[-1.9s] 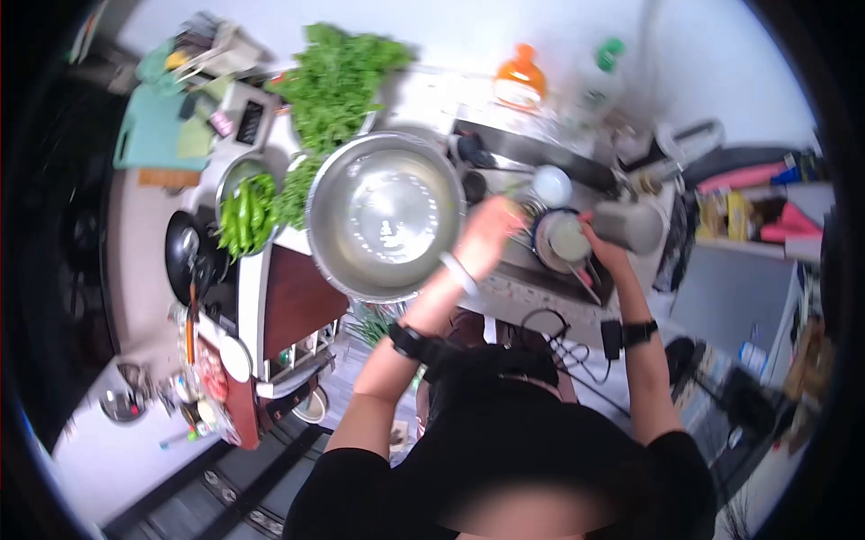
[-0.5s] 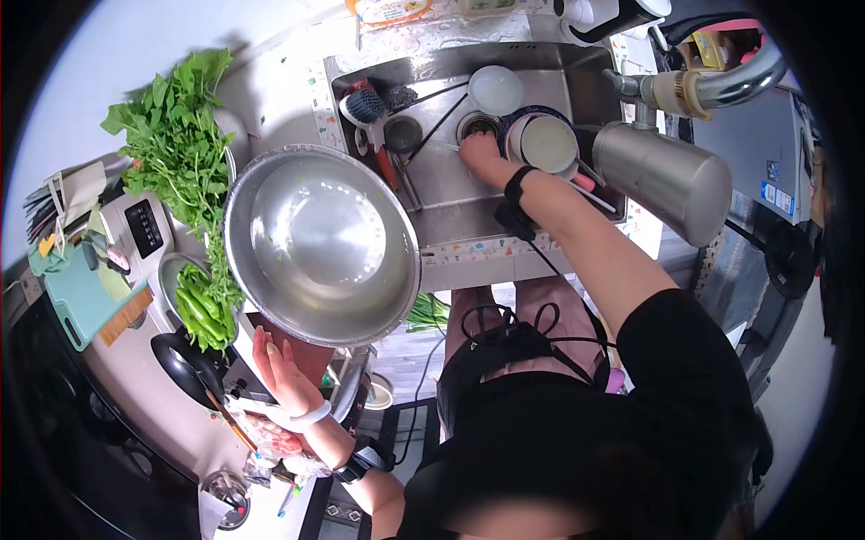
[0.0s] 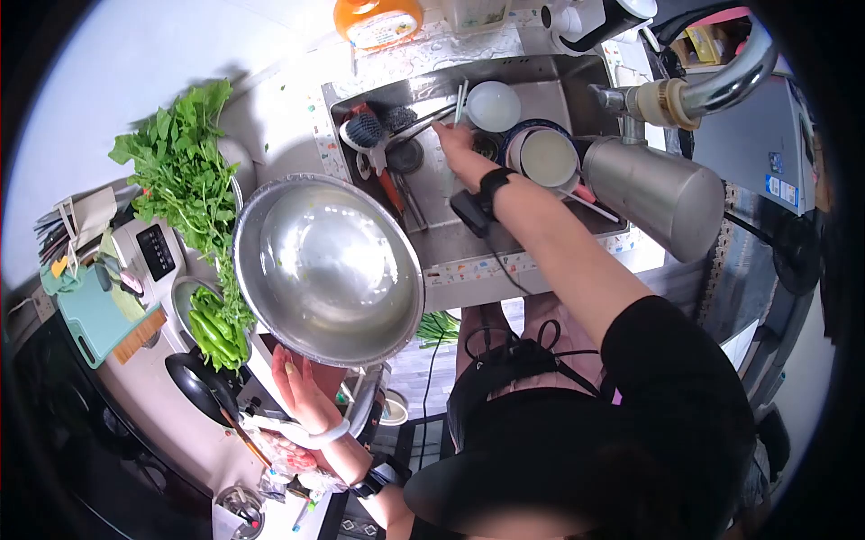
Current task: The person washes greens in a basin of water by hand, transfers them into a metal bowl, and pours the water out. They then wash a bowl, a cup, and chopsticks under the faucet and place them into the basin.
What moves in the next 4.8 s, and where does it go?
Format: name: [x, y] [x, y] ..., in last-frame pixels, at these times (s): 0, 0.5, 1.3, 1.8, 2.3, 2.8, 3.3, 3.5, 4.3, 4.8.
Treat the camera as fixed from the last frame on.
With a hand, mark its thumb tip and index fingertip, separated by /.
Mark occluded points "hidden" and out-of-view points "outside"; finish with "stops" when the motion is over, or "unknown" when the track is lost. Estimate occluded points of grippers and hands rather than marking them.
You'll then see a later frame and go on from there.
bunch of chopsticks: [457, 116] [449, 112] [449, 121] [445, 116] [517, 126] [606, 216] [568, 200] [569, 202] [576, 204] [576, 204]
small whitish dishcloth: hidden hidden hidden hidden hidden [633, 100] [633, 100] [633, 100] [633, 100] [608, 58]
left hand: [287, 368]/[278, 350] [300, 378]/[292, 360] [339, 386]/[328, 367] [349, 393]/[340, 379] [381, 366]/[372, 346] [492, 284]/[493, 267] [485, 304]/[486, 286] [481, 302]/[482, 286] [557, 270]/[559, 235] [449, 264]/[433, 244]
right hand: [431, 124]/[446, 130] [433, 97]/[435, 106] [437, 113]/[432, 124] [436, 93]/[437, 99] [584, 159]/[579, 138] [593, 224]/[587, 213] [570, 209]/[563, 192] [575, 210]/[568, 192] [634, 190]/[641, 158] [605, 69]/[602, 44]

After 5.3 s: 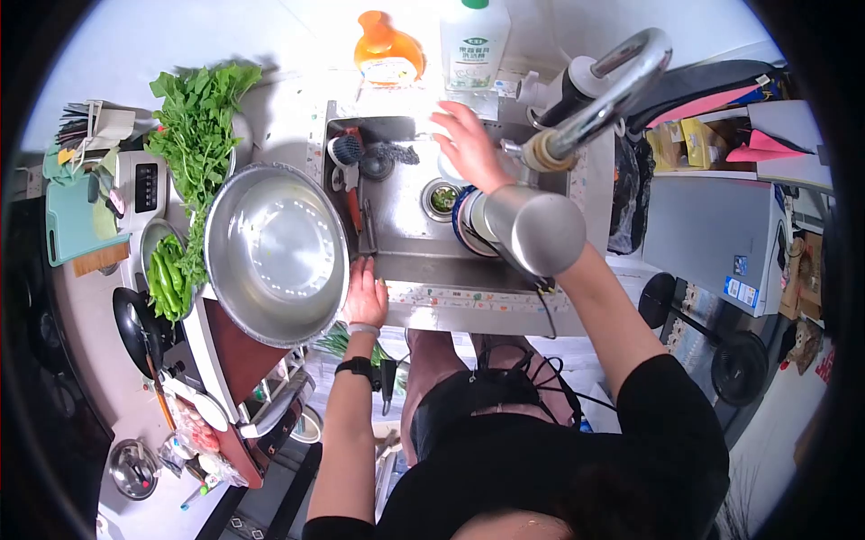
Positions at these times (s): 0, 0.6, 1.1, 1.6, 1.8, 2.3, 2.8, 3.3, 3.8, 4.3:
small whitish dishcloth: [443, 113] [368, 131] [308, 152] [267, 146] [290, 89] [343, 100] [408, 93] [342, 109] [480, 100] [514, 113]
right hand: [441, 137]/[435, 119] [508, 134]/[511, 113] [328, 169]/[311, 161] [278, 155]/[266, 156] [290, 104]/[286, 98] [352, 107]/[342, 91] [414, 117]/[403, 102] [352, 124]/[341, 116] [472, 120]/[470, 103] [518, 141]/[516, 123]

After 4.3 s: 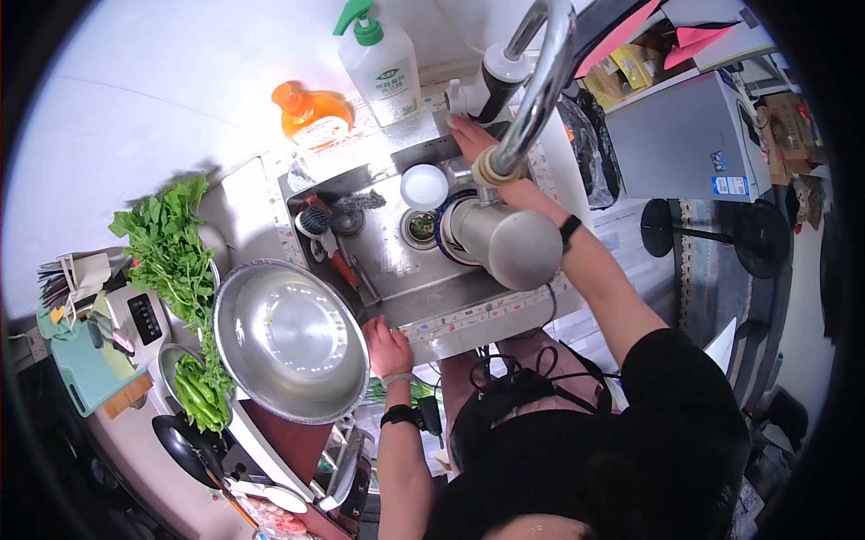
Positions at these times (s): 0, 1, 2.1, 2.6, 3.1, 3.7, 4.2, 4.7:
small whitish dishcloth: [451, 123] [564, 138] hidden [396, 266] [366, 277] [396, 320] hidden hidden
left hand: [395, 332]/[382, 317] [396, 330]/[384, 319] [405, 358]/[379, 336] [400, 318]/[392, 304] [402, 318]/[393, 306] [397, 310]/[387, 298] [427, 298]/[424, 283] [426, 317]/[412, 300]
right hand: [466, 149]/[457, 131] [566, 148]/[545, 135] [401, 340]/[396, 339] [395, 248]/[395, 248] [374, 257]/[391, 264] [398, 293]/[395, 290] [506, 187]/[505, 175] [526, 173]/[525, 143]

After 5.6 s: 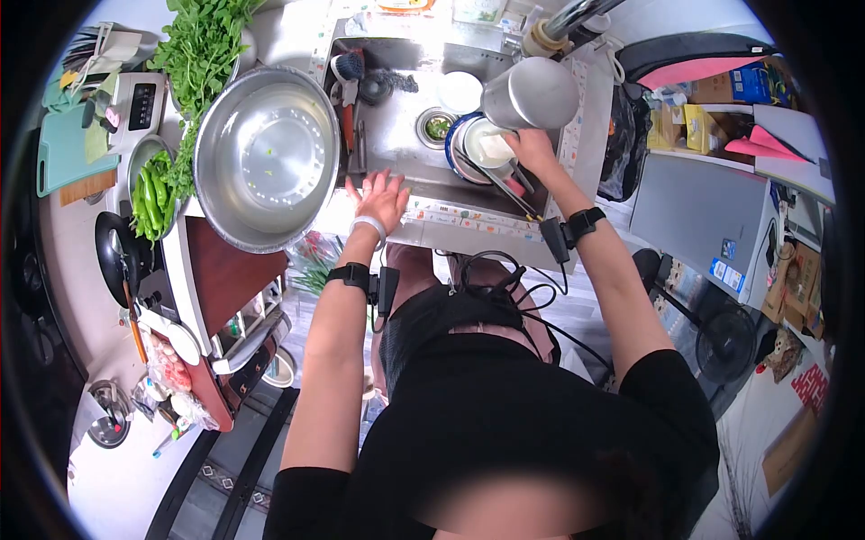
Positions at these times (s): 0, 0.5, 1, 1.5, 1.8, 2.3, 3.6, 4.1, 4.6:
small whitish dishcloth: [497, 146] [493, 148] hidden hidden hidden [488, 150] [494, 152] [491, 163] [489, 155]
small cream bowl: [488, 144] [488, 144] [488, 144] [488, 144] [488, 144] [488, 144] [491, 148] [491, 161] [490, 168]
right hand: [510, 134]/[515, 122] [511, 130]/[519, 120] outside outside outside outside [517, 142]/[510, 131] [497, 176]/[490, 155] [493, 175]/[489, 170]

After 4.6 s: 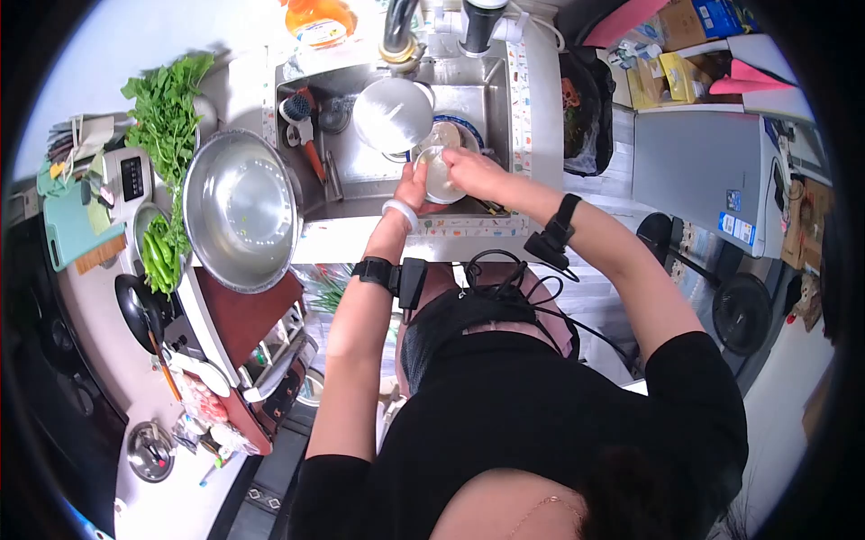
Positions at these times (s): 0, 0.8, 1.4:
small whitish dishcloth: [438, 162] [428, 182] hidden
left hand: [423, 158]/[425, 163] [413, 147]/[414, 157] [415, 162]/[405, 142]
right hand: [447, 180]/[443, 176] [434, 186]/[426, 182] [435, 154]/[422, 141]

